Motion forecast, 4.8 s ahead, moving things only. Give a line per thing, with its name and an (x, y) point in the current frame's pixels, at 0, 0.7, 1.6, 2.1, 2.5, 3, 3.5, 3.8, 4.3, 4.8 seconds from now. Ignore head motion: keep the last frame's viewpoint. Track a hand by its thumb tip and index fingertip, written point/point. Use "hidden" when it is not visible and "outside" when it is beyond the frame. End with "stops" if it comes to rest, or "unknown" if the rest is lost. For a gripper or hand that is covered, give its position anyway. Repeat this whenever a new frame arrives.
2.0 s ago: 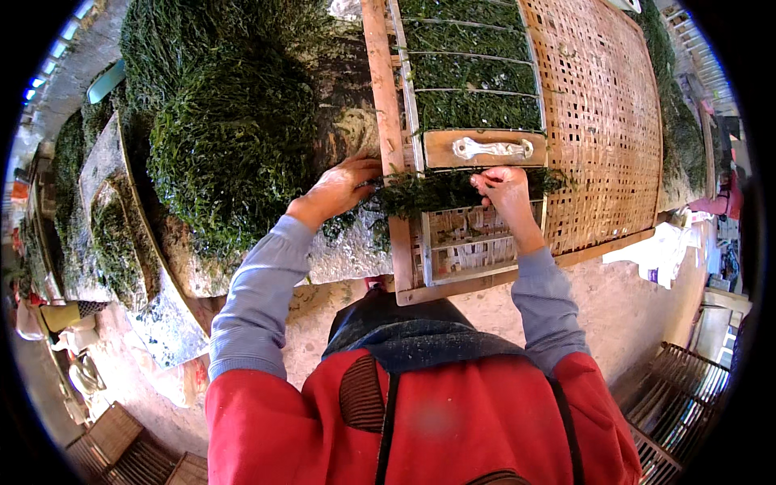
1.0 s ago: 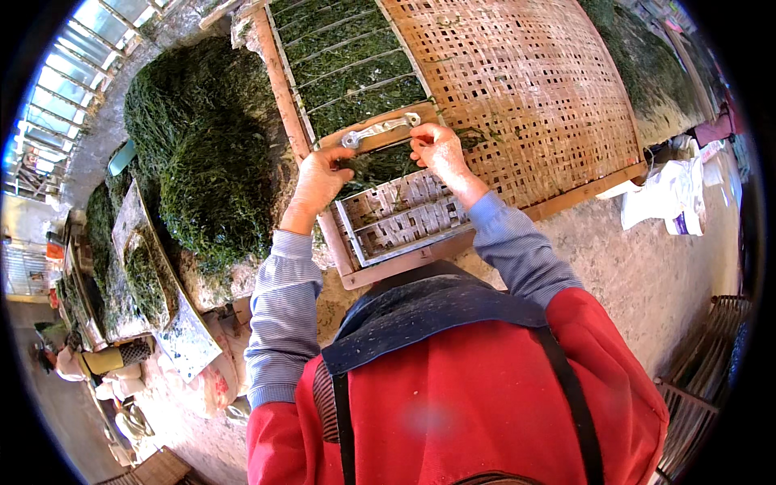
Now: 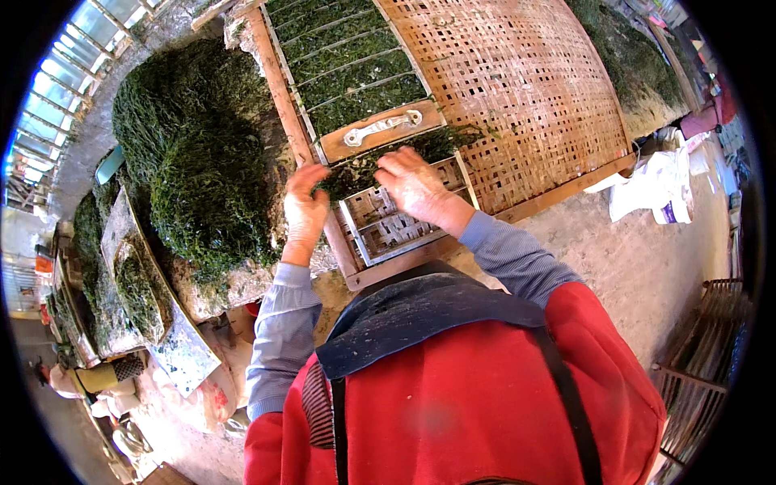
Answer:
bunch of green seaweed: (388, 159) (402, 155) (399, 160) (403, 153) (413, 149) (382, 162) (381, 166) (386, 164) stops
left hand: (322, 197)/(328, 175) (364, 162)/(367, 144) (278, 231)/(264, 224) (293, 208)/(289, 201) (390, 147)/(397, 133) (412, 177)/(419, 165) (428, 172)/(431, 141) (441, 172)/(438, 149) (285, 225)/(269, 218) (313, 250)/(288, 229)
right hand: (389, 185)/(382, 174) (359, 217)/(350, 194) (369, 201)/(364, 179) (380, 189)/(383, 186) (466, 146)/(466, 135) (444, 168)/(432, 157) (454, 146)/(450, 133) (433, 141)/(428, 133) (430, 172)/(432, 152) (426, 174)/(432, 153)

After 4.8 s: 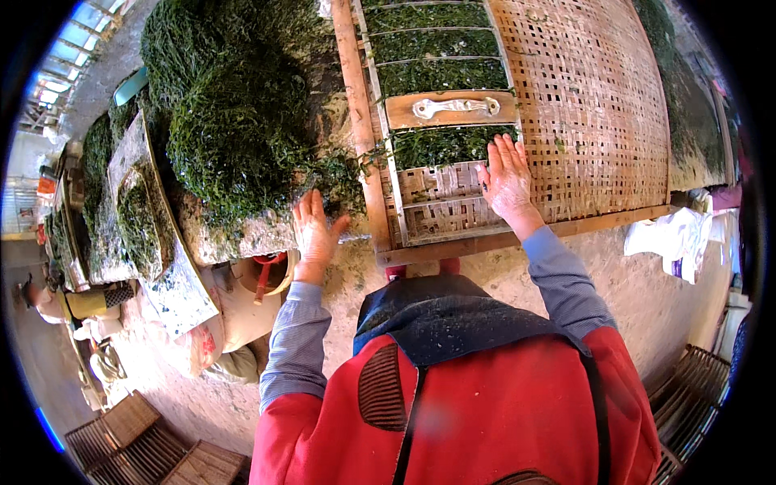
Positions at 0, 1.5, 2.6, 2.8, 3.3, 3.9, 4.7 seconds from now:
bunch of green seaweed: (450, 144) (453, 140) (453, 138) (433, 142) (436, 140) (456, 138) (435, 145)
left hand: (342, 214)/(320, 186) (424, 167)/(438, 142) (345, 174)/(342, 166) (342, 160)/(341, 155) (399, 154)/(405, 148) (366, 171)/(370, 159) (408, 154)/(411, 143)
right hand: (482, 165)/(493, 145) (489, 162)/(484, 147) (406, 185)/(400, 157) (462, 167)/(460, 155) (479, 148)/(480, 149) (423, 153)/(429, 141) (451, 110)/(447, 95)

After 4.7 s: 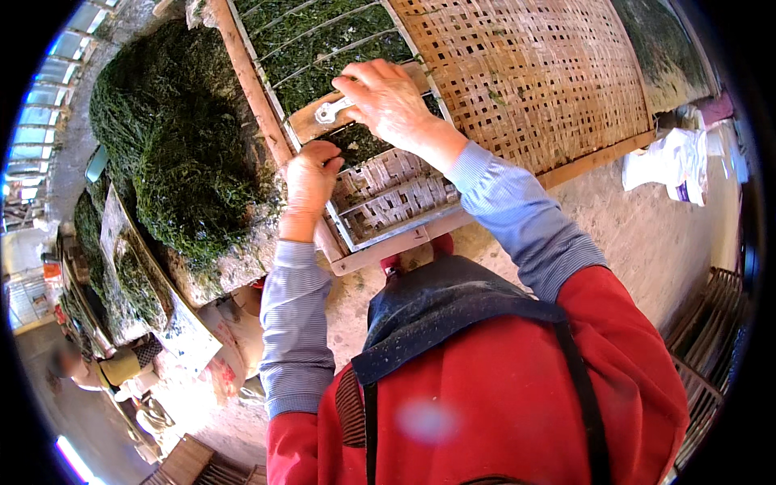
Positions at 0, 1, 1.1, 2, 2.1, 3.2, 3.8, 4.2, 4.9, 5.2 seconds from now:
wooden press block with white handle: (358, 102) (374, 137) stops
bunch of green seaweed: hidden hidden hidden (184, 198) (176, 188) (93, 176) (168, 158) (215, 169) (194, 162) (236, 174)
left hand: (335, 158)/(334, 147) (349, 157)/(327, 129) (296, 176)/(280, 156) (127, 175)/(160, 160) (127, 154)/(174, 135) (56, 162)/(59, 158) (125, 138)/(134, 127) (178, 158)/(186, 157) (166, 142)/(175, 134) (205, 159)/(214, 156)
right hand: (359, 103)/(349, 90) (260, 146)/(252, 107) (240, 156)/(238, 118) (205, 188)/(200, 172) (182, 179)/(171, 169) (249, 171)/(244, 163) (162, 160)/(150, 154) (246, 152)/(237, 126) (195, 157)/(188, 145) (239, 138)/(245, 123)

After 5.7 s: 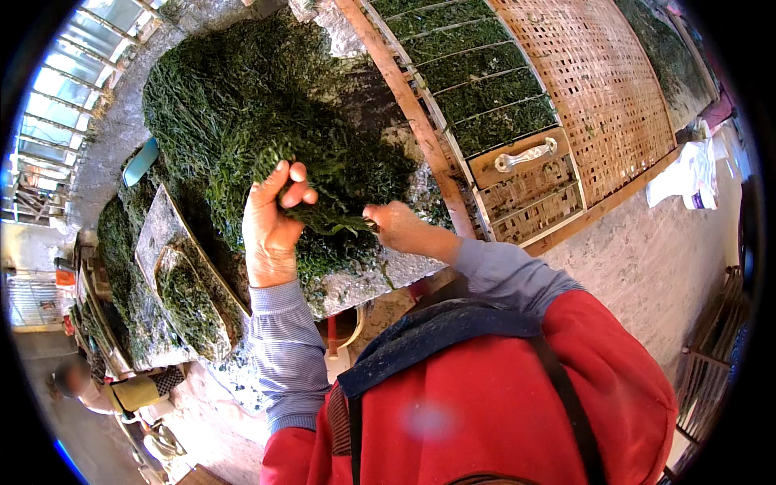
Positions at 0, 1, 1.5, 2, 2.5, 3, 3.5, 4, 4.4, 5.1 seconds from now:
bunch of green seaweed: (327, 218) (286, 193) (348, 174) (345, 219) (381, 253) (564, 183) (538, 178) (522, 188) (513, 192) (512, 195)
left hand: (287, 162)/(297, 157) (212, 179)/(243, 152) (300, 146)/(326, 140) (331, 196)/(343, 194) (383, 265)/(388, 253) (538, 207)/(531, 213) (505, 194)/(497, 198) (490, 203)/(485, 203) (382, 211)/(370, 197) (401, 216)/(382, 192)
right hand: (370, 225)/(370, 220) (368, 171)/(366, 165) (330, 162)/(318, 143) (371, 201)/(379, 198) (371, 202)/(353, 216) (586, 135)/(579, 138) (597, 137)/(594, 134) (509, 191)/(516, 184) (509, 194)/(522, 184) (512, 193)/(525, 184)

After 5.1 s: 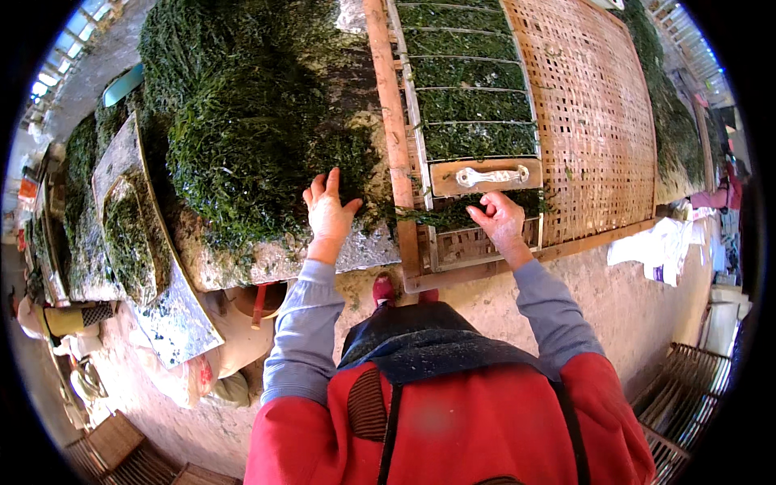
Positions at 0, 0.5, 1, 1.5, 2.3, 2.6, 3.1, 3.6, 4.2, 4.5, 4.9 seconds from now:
bunch of green seaweed: (467, 211) (468, 206) (483, 206) (481, 205) (484, 204) (479, 208) (479, 208) (503, 201) (468, 208) (477, 201) (482, 202)
left hand: (349, 202)/(336, 173) (320, 218)/(321, 203) (429, 209)/(441, 193) (418, 233)/(430, 217) (443, 232)/(459, 208) (352, 218)/(344, 195) (313, 215)/(311, 207) (505, 204)/(514, 187) (502, 223)/(509, 203) (472, 224)/(458, 203) (405, 224)/(410, 201)
right hand: (468, 209)/(484, 205) (460, 206)/(477, 201) (503, 191)/(506, 182) (503, 202)/(498, 193) (498, 219)/(506, 205) (493, 225)/(511, 202) (487, 227)/(508, 207) (545, 223)/(554, 202) (533, 203)/(532, 194) (508, 218)/(512, 206) (440, 244)/(432, 216)

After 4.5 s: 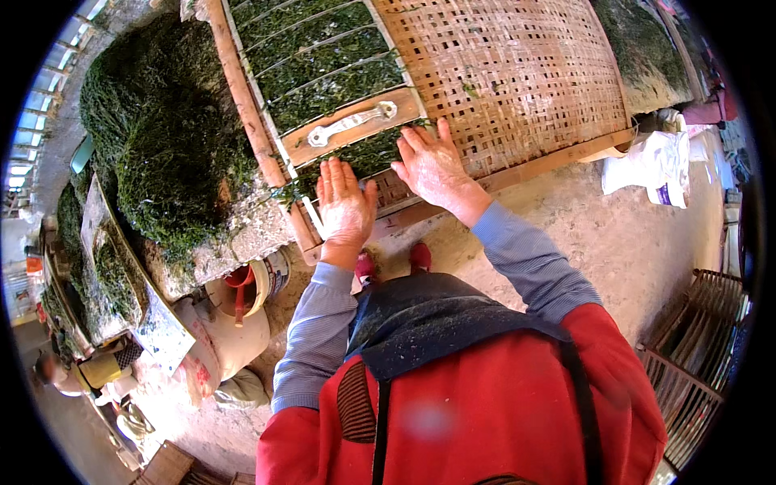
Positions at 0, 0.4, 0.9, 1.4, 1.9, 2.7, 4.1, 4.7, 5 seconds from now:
bunch of green seaweed: (364, 155) (371, 154) (385, 150) (368, 154) (349, 163) (349, 163) (366, 149) stops
left hand: (364, 181)/(343, 164) (293, 199)/(291, 177) (359, 158)/(355, 152) (314, 184)/(313, 177) (242, 222)/(239, 211) (242, 183)/(239, 172) (351, 188)/(367, 168) (387, 176)/(396, 158) (367, 181)/(381, 159)
right hand: (402, 163)/(407, 149) (334, 209)/(317, 184) (332, 201)/(321, 178) (345, 198)/(334, 188) (364, 174)/(363, 154) (359, 177)/(362, 153) (424, 148)/(410, 138) (443, 154)/(433, 144) (409, 164)/(406, 160)

